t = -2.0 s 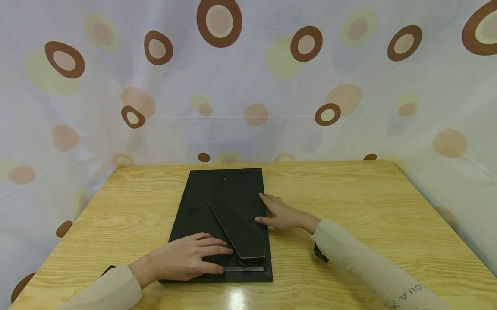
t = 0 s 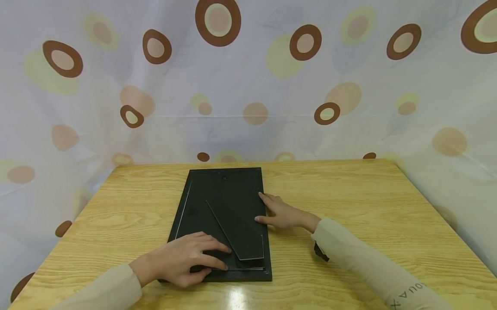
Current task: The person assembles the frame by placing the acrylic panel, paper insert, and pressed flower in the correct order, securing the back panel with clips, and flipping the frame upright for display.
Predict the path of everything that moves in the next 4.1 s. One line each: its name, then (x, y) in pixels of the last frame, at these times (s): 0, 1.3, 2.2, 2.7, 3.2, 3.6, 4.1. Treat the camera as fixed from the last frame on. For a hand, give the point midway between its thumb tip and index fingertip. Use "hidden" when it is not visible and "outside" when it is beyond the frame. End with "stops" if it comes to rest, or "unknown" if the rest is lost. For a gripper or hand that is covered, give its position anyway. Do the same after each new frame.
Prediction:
left hand: (227, 266) (229, 259) (225, 248) (207, 219) (193, 208) (190, 214) unknown

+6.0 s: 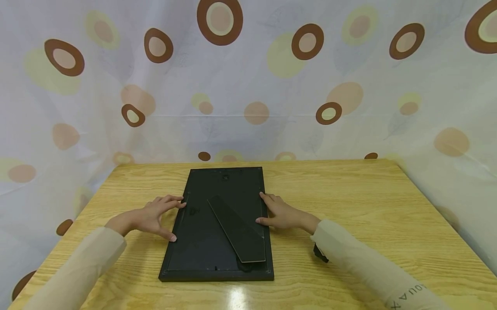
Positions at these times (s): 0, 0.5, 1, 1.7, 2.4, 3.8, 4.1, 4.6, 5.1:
left hand: (190, 218) (190, 218) (193, 217) (193, 209) (198, 200) stops

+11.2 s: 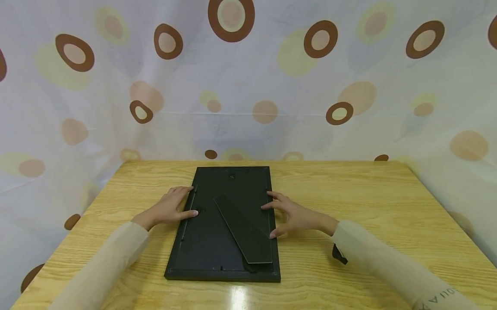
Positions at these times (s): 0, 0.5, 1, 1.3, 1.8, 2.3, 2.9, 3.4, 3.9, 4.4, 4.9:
right hand: (271, 218) (271, 218) (269, 216) (269, 213) (268, 213) (269, 205) (256, 171) (254, 172) (253, 174) stops

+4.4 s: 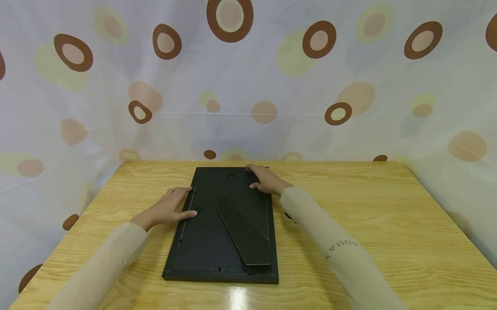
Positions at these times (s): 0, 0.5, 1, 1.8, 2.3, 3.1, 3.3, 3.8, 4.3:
left hand: (202, 198) (202, 198) (202, 198) (202, 198) (202, 199) (222, 222) (227, 232) unknown
right hand: (253, 175) (253, 177) (253, 178) (253, 177) (258, 186) unknown

